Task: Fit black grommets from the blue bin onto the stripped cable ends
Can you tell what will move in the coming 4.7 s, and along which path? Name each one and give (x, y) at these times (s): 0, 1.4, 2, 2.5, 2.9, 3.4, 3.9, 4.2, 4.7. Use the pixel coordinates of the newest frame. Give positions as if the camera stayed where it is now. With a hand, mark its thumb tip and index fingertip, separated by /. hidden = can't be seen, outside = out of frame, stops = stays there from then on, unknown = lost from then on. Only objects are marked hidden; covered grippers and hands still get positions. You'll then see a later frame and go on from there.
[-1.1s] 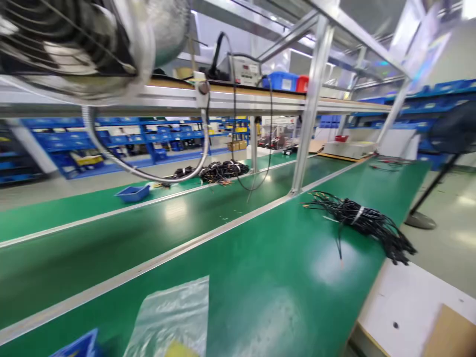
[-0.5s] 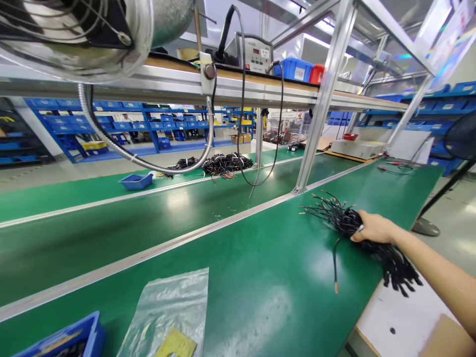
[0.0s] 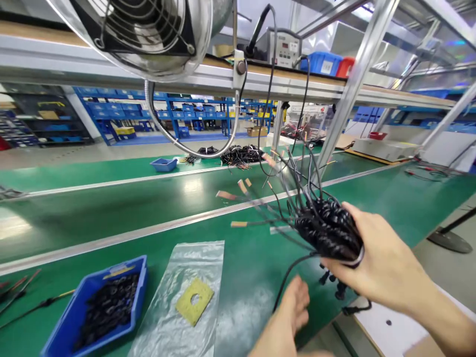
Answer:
tied bundle of black cables: (336, 236) (302, 288) stops
black grommet: hidden hidden hidden hidden (151, 321) (198, 304) (194, 299) (194, 300) (201, 298)
right hand: (329, 249)/(337, 206) (252, 336)/(239, 317) (239, 347)/outside (231, 347)/outside (229, 350)/outside (245, 312)/(237, 314) (238, 318)/(241, 332) (239, 306)/(238, 325) (238, 303)/(232, 299)

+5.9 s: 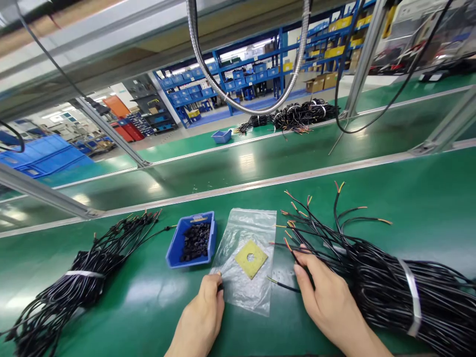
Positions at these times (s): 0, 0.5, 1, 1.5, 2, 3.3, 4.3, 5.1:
black grommet: (219, 287) (258, 300) (262, 307) (280, 323) (293, 326) (295, 328) (298, 326) (300, 342)
left hand: (216, 293)/(222, 282) (254, 305)/(253, 295) (263, 310)/(260, 302) (282, 337)/(277, 322) (298, 342)/(295, 325) (302, 331)/(299, 331) (310, 333)/(305, 330) (299, 349)/(285, 308)
right hand: (302, 267)/(295, 262) (294, 310)/(282, 304) (296, 315)/(283, 312) (296, 321)/(285, 324) (305, 320)/(305, 337) (307, 321)/(309, 345) (311, 325)/(315, 352) (312, 336)/(317, 353)

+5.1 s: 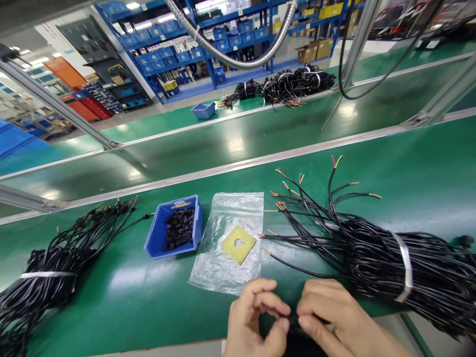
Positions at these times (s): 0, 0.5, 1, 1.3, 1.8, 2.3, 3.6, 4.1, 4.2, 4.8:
black grommet: hidden hidden hidden hidden (185, 254) hidden (262, 284) (282, 290) (282, 288) (282, 297)
left hand: (291, 326)/(277, 289) (195, 266)/(202, 262) (181, 240)/(191, 234) (183, 239)/(191, 238) (184, 261)/(178, 258) (241, 245)/(253, 232) (260, 291)/(258, 280) (283, 300)/(277, 290) unknown
right hand: (306, 317)/(309, 329) (277, 282)/(277, 295) (297, 306)/(300, 324) (283, 293)/(281, 305) (289, 290)/(284, 296) (297, 289)/(290, 293) (299, 291)/(286, 296) (300, 291)/(291, 296) (299, 290)/(292, 298) (297, 292)/(292, 305)

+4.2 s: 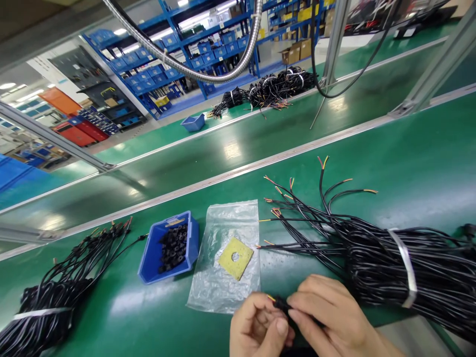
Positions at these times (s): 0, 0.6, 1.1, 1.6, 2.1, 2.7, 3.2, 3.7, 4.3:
black grommet: (281, 304) (281, 315) (286, 318) (290, 321) (287, 317) (289, 320) (296, 322) (297, 324) hidden
right hand: (299, 305)/(292, 315) (296, 309)/(293, 322) (299, 311)/(298, 330) (301, 311)/(305, 334) (303, 307)/(298, 318) (305, 312)/(300, 326) (310, 316)/(309, 333) (317, 326)/(316, 344) (311, 281)/(303, 275)

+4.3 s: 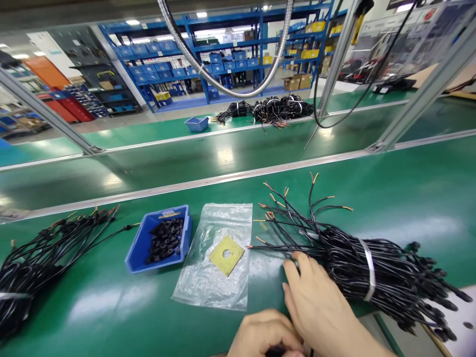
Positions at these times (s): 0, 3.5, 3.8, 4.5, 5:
black grommet: hidden (168, 258) (212, 261) (236, 258) (243, 292)
left hand: outside (177, 255)/(176, 250) (216, 264)/(222, 253) (232, 262)/(239, 246) (248, 296)/(241, 284)

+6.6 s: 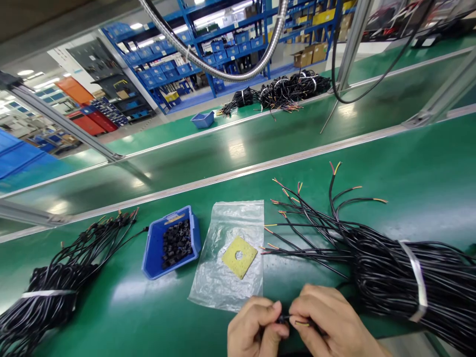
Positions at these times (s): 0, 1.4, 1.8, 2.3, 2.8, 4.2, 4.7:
left hand: (283, 328)/(283, 310) (285, 317)/(282, 316) (292, 320)/(294, 330) (294, 320)/(296, 322) (278, 320)/(269, 297) (172, 252)/(181, 249) (187, 281)/(169, 284)
right hand: (302, 312)/(299, 330) (295, 308)/(290, 316) (298, 311)/(298, 330) (299, 312)/(298, 330) (299, 311)/(300, 326) unknown

